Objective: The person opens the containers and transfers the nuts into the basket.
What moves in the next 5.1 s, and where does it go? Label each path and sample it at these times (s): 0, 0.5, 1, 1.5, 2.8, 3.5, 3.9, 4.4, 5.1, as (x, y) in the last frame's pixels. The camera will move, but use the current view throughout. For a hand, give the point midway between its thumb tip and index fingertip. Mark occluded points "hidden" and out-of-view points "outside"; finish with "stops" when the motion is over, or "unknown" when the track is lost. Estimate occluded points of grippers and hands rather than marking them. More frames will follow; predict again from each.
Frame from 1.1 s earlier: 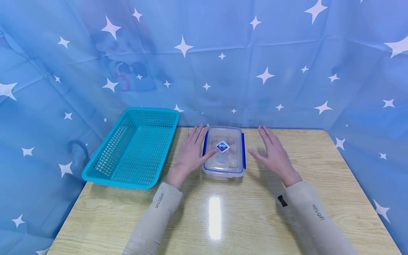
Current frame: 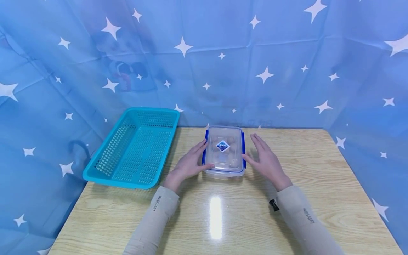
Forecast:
right hand: (252, 144) (247, 145) (249, 145) (251, 145) (252, 146) (243, 157) (243, 158) unknown

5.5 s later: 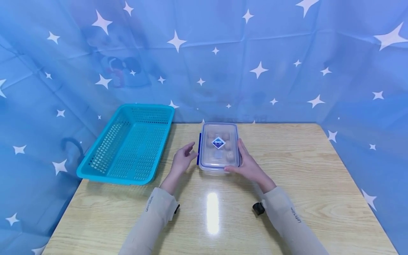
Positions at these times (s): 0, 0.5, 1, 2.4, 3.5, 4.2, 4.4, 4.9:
clear plastic lid with blue seal: (219, 145) (219, 145) (219, 145) (222, 139) (223, 125) (223, 127) (225, 128) (226, 133)
left hand: (201, 147) (207, 150) (207, 151) (209, 147) (205, 136) stops

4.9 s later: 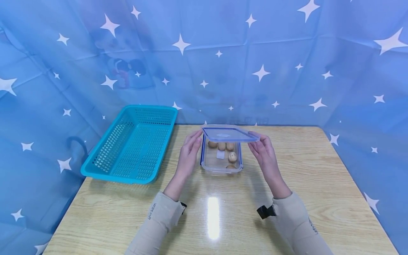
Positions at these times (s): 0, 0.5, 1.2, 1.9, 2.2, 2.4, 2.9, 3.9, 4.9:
clear plastic lid with blue seal: (229, 133) (229, 136) (233, 135) (252, 137) (260, 140) (266, 142) (278, 149) (278, 162) (277, 163)
left hand: (206, 134) (212, 138) (221, 142) (241, 149) (250, 152) (255, 154) (270, 160) (271, 171) (269, 157)
right hand: (260, 137) (259, 141) (263, 147) (286, 148) (293, 152) (298, 158) (311, 167) (305, 175) (295, 163)

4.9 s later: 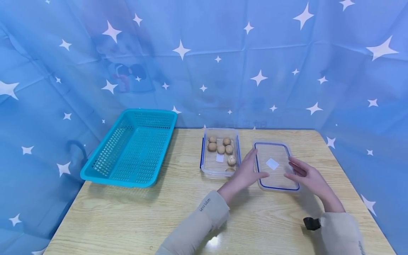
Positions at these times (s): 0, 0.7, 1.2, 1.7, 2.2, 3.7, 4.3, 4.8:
left hand: (268, 160) (243, 146) (233, 147) (231, 149) (233, 152) (239, 160) stops
right hand: (293, 165) (266, 158) (252, 158) (243, 159) stops

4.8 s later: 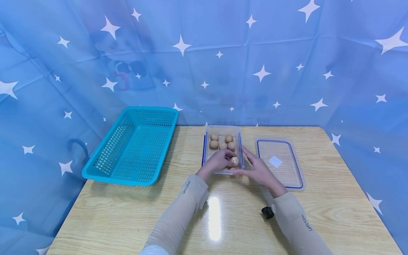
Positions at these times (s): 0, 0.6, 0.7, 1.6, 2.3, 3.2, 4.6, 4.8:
pale walnut: (235, 161) (233, 161) (233, 161) (230, 155) (232, 151) (222, 132) (173, 106) (166, 108)
left hand: (241, 160) (240, 160) (239, 160) (237, 155) (238, 150) (229, 131) (178, 105) (171, 107)

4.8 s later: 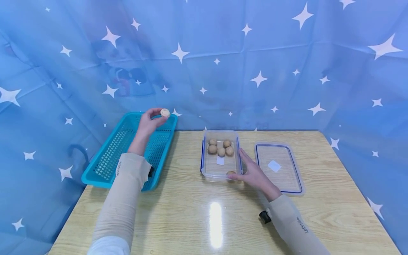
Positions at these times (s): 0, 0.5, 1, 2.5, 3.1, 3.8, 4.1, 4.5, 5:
pale walnut: (164, 113) (157, 122) (158, 131) (163, 149) stops
left hand: (170, 112) (162, 121) (161, 131) (165, 141) (166, 127) (181, 120) (192, 124) (203, 131) (217, 142)

